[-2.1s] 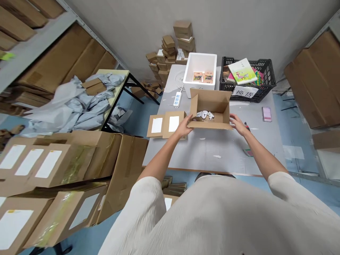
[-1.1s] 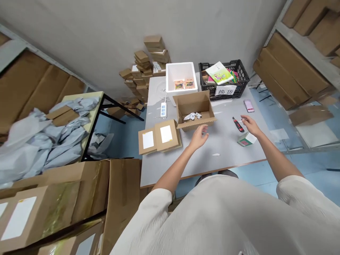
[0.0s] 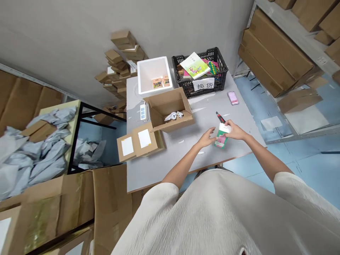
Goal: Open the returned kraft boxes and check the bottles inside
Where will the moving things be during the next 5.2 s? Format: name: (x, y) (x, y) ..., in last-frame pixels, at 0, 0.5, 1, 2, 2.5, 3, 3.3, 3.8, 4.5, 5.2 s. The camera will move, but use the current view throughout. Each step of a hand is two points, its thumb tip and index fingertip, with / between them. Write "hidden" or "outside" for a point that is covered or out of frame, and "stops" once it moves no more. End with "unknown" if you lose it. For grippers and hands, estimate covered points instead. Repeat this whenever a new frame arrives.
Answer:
small green and white bottle carton: (222, 135) (197, 143) (182, 149) (177, 148) (185, 145) (186, 144) (185, 145) (188, 146) (186, 144) (185, 144)
left hand: (218, 138)/(216, 127) (200, 142)/(197, 130) (190, 149)/(187, 136) (189, 149)/(182, 140) (192, 147)/(186, 138) (187, 149)/(189, 141) (187, 150)/(185, 143) (191, 152)/(186, 139) (193, 147)/(190, 136) (189, 147)/(188, 136)
right hand: (223, 135)/(226, 126) (200, 132)/(202, 123) (186, 137)/(184, 123) (182, 141)/(187, 142) (192, 142)/(193, 139) (196, 141)/(192, 140) (193, 140)/(193, 141) (195, 148)/(193, 140) (191, 142)/(192, 141) (188, 142)/(190, 139)

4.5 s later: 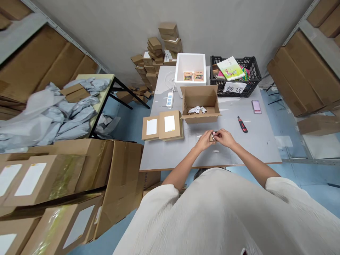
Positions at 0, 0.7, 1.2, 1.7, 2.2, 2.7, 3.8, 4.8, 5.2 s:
small green and white bottle carton: (212, 137) (211, 137) (208, 138) (203, 138) (201, 140) stops
pink bottle: (214, 135) (215, 133) (214, 132) (221, 125) (224, 128) (219, 125) (212, 126) (231, 123) (247, 108)
left hand: (214, 143)/(214, 131) (211, 142)/(214, 131) (211, 143)/(209, 132) (203, 143)/(200, 131) (204, 139)/(200, 126) (221, 126)/(218, 124) (211, 120)/(207, 118) (211, 130)/(212, 129) (217, 133)/(217, 132)
right hand: (215, 137)/(216, 136) (213, 136)/(216, 134) (217, 133)/(222, 128) (229, 121)/(238, 117) (228, 122)/(238, 117) (230, 114)/(230, 114) (211, 140)/(218, 130) (232, 121)/(236, 110) (246, 106)/(249, 102)

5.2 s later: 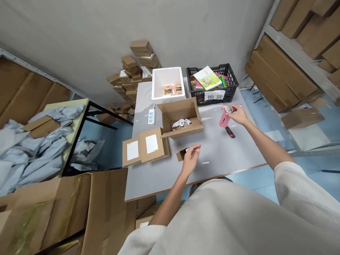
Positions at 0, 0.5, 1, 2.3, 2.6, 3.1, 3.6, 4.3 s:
small green and white bottle carton: (183, 154) (183, 154) (183, 154) (183, 154) (188, 157) (185, 153) (187, 151) (192, 158)
pink bottle: (226, 118) (225, 105) (226, 106) (220, 111) (220, 111) (226, 107) (227, 109) (175, 157)
left hand: (199, 149)/(201, 147) (210, 149)/(210, 147) (210, 146)/(211, 144) (174, 165)/(176, 158) (182, 155)/(186, 152) (202, 144)/(205, 141) (193, 147)/(196, 144) (181, 157)/(178, 154)
right hand: (226, 114)/(228, 110) (224, 105)/(225, 101) (226, 107)/(226, 102) (202, 155)/(203, 149) (213, 138)/(213, 134) (226, 108)/(228, 101) (227, 108)/(229, 104) (187, 152)/(186, 142)

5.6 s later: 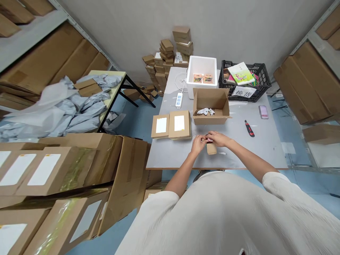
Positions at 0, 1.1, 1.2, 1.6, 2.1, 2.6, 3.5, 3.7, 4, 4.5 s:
small green and white bottle carton: (210, 144) (210, 141) (210, 140) (210, 140) (210, 139) (210, 140) (225, 137) (236, 130) (247, 111) (240, 104)
left hand: (207, 140)/(205, 140) (207, 146)/(208, 140) (207, 142)/(207, 138) (207, 140)/(208, 136) (207, 139)/(208, 135) (206, 140)/(208, 135) (211, 138)/(213, 135) (215, 138)/(217, 137) (223, 136)/(224, 134) (225, 134)/(226, 134)
right hand: (210, 142)/(204, 138) (215, 145)/(212, 140) (214, 142)/(212, 140) (214, 140)/(211, 135) (214, 137)/(211, 134) (213, 136)/(211, 136) (227, 142)/(226, 132) (238, 134)/(237, 125) (249, 114)/(248, 106) (243, 106)/(241, 98)

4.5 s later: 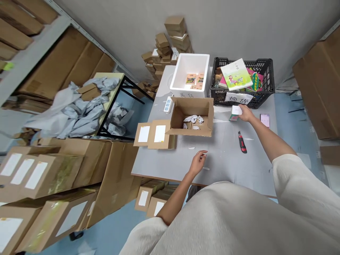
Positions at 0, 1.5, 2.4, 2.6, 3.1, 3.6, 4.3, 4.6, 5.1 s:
open kraft box with crumpled paper: (191, 117) (191, 117) (191, 117) (191, 117) (191, 117) (191, 117) (199, 118) (179, 110) (98, 110)
small green and white bottle carton: (235, 113) (234, 117) (185, 67) (182, 76) (180, 83) stops
left hand: (205, 155)/(208, 153) (189, 152)/(194, 149) (155, 133)/(163, 129) (154, 130)/(160, 126) (153, 128)/(158, 124) (153, 127)/(159, 125) (171, 124)/(174, 124) (147, 124)/(148, 120) (70, 138)/(59, 124)
right hand: (238, 116)/(237, 106) (234, 119)/(235, 110) (187, 70)/(187, 54) (182, 77)/(183, 66) (180, 86)/(179, 79) (180, 84)/(180, 80) (220, 122)/(221, 125) (210, 115)/(211, 116) (129, 103)/(130, 100)

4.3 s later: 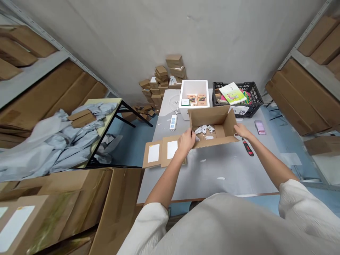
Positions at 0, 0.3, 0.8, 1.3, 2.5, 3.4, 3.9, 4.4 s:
open kraft box with crumpled paper: (213, 126) (202, 119) (124, 129) (159, 120) (302, 149) hidden hidden hidden
sealed kraft box with white label: (173, 150) (173, 150) (173, 150) (173, 150) (173, 150) (173, 150) (175, 150) (185, 150)
left hand: (192, 133)/(193, 134) (177, 133)/(177, 130) (97, 158)/(86, 145) (127, 142)/(125, 129) (300, 134)/(299, 127) (197, 149)/(197, 141) (168, 161)/(166, 153) (179, 163)/(176, 152)
right hand: (231, 127)/(231, 129) (228, 119)/(228, 120) (157, 119)/(156, 117) (186, 116)/(187, 112) (315, 157)/(313, 155) (214, 143)/(211, 140) (182, 154)/(183, 147) (188, 156)/(192, 147)

